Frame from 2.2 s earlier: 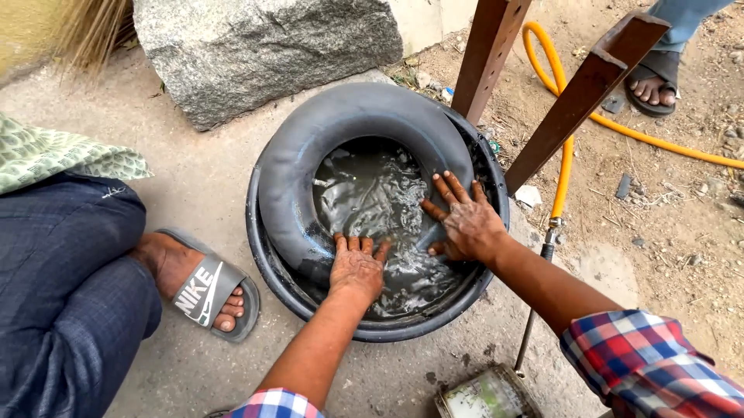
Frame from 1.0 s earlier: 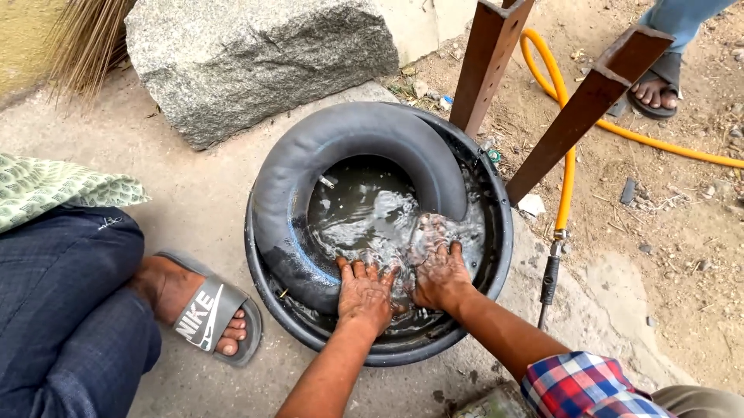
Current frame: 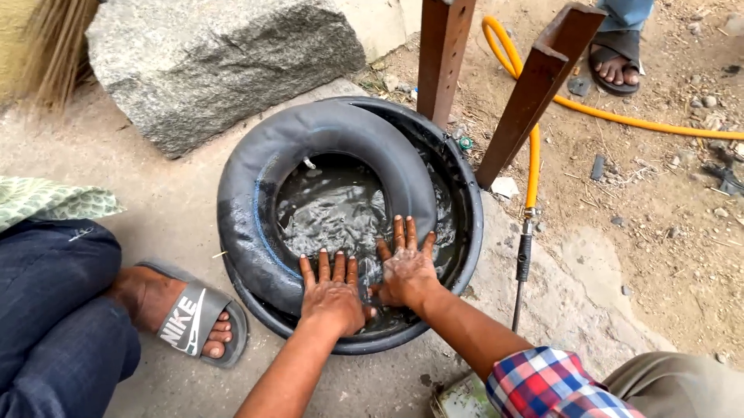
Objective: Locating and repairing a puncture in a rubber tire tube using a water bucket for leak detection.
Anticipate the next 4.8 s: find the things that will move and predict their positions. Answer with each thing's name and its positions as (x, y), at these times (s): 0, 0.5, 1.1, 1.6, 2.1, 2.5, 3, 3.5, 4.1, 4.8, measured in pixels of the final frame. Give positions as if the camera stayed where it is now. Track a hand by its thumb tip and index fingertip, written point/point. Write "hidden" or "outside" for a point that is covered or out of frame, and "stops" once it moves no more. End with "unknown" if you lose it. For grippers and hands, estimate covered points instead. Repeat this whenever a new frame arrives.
black rubber inner tube: (328, 209) (329, 209) (329, 206) (330, 204) (326, 205) (336, 218) (324, 209) (324, 206) (349, 200) (390, 202)
left hand: (369, 306)/(353, 258) (364, 290)/(363, 256) (349, 283)/(363, 253) (372, 290)/(364, 244) (402, 287)/(380, 246) (415, 278)/(398, 227) (411, 246)/(383, 217) (408, 244)/(382, 218) (414, 212)/(401, 201) (442, 189)/(399, 163)
right hand: (372, 291)/(383, 236) (374, 293)/(382, 243) (379, 285)/(390, 222) (382, 278)/(387, 230) (386, 262)/(388, 233) (432, 221)/(426, 202) (442, 201)/(440, 181) (441, 194)/(442, 180) (459, 176)/(453, 167) (475, 148)/(452, 124)

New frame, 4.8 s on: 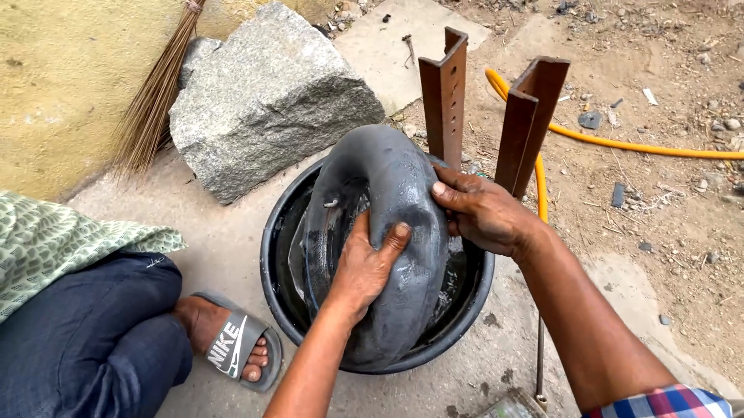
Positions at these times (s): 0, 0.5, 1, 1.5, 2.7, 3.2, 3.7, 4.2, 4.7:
black rubber inner tube: (381, 242) (390, 243) (389, 239) (349, 246) (354, 258) (362, 267) (325, 256) (316, 233) (318, 238)
left hand: (410, 226)/(385, 208) (384, 235)/(391, 212) (402, 242)/(384, 207) (365, 243)/(346, 215) (373, 278)/(336, 247) (380, 269)/(340, 239) (405, 278)/(378, 238) (414, 275)/(388, 234) (413, 287)/(384, 238)
right hand: (435, 187)/(421, 168) (427, 233)/(420, 159) (419, 252)/(417, 160) (428, 207)/(417, 160) (512, 227)/(508, 218) (524, 226)/(525, 222) (596, 198)/(585, 188) (551, 254)/(538, 242) (519, 276)/(511, 266)

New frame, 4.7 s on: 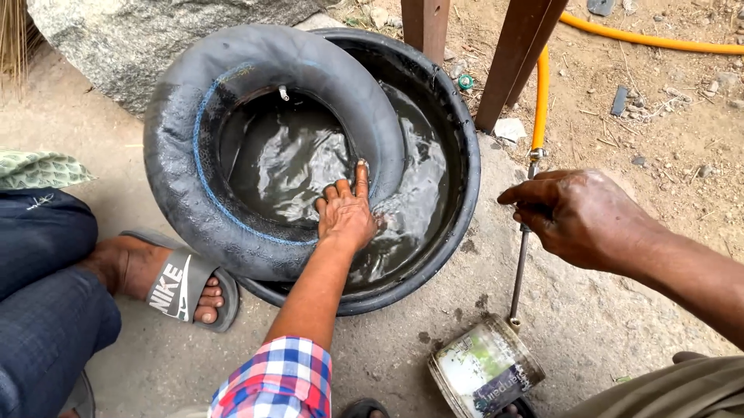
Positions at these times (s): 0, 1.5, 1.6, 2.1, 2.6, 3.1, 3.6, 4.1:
black rubber inner tube: (274, 153) (274, 153) (277, 155) (287, 136) (372, 165) (359, 215) (346, 219) (333, 220)
left hand: (387, 219)/(357, 159) (372, 239)/(358, 187) (374, 236)/(355, 167) (387, 186)/(363, 104) (438, 122)/(416, 22) (473, 199)/(378, 83) (466, 199)/(367, 86) (452, 207)/(351, 87)
right hand: (510, 214)/(502, 202) (506, 222)/(498, 211) (507, 221)/(501, 212) (511, 215)/(501, 200) (496, 167)/(477, 163) (606, 142)/(590, 93) (582, 221)/(477, 153) (584, 153)/(592, 94)

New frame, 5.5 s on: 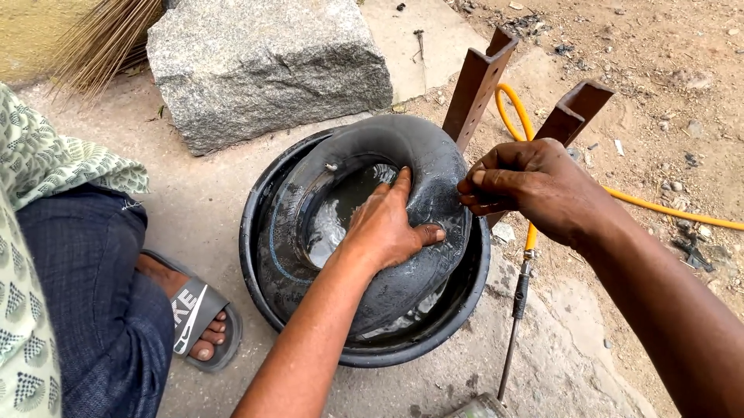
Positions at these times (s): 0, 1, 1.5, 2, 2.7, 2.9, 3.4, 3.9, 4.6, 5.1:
black rubber inner tube: (366, 225) (365, 230) (361, 231) (359, 235) (355, 186) (359, 201) (364, 208) (356, 209) stops
small thin wooden stick: (460, 195) (467, 218) (455, 222) (456, 240) hidden hidden hidden hidden hidden hidden
left hand: (442, 238)/(399, 168) (448, 240)/(403, 169) (445, 241)/(404, 173) (442, 247)/(404, 179) (385, 265)/(411, 235) (386, 293)/(386, 244) (377, 291)/(375, 249) (371, 291)/(368, 255) (369, 286)/(369, 259) (367, 286)/(376, 257)
right hand: (477, 174)/(470, 186) (477, 227)/(478, 217) (463, 232)/(463, 222) (464, 238)/(466, 216) (425, 267)/(413, 228) (422, 274)/(413, 244) (418, 273)/(410, 237) (415, 267)/(411, 246) (426, 260)/(419, 246) (423, 262)/(410, 241)

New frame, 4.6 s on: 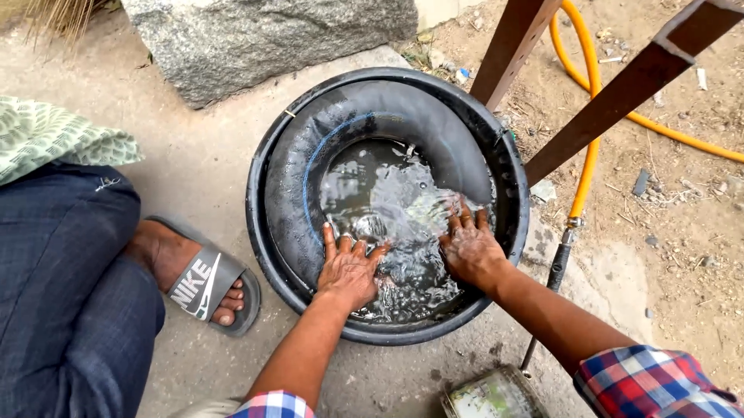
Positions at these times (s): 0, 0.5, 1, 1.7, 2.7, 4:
black rubber inner tube: (378, 192) (373, 196) (367, 201) (360, 201) (349, 201) (354, 203)
left hand: (386, 275)/(386, 245) (383, 276)/(394, 244) (347, 241)/(361, 247) (392, 281)/(401, 257) (386, 284)/(392, 261) (353, 267)/(350, 251)
right hand: (449, 248)/(441, 231) (445, 250)/(431, 226) (400, 289)/(412, 235) (424, 267)/(416, 200) (425, 262)/(416, 215) (386, 297)/(431, 221)

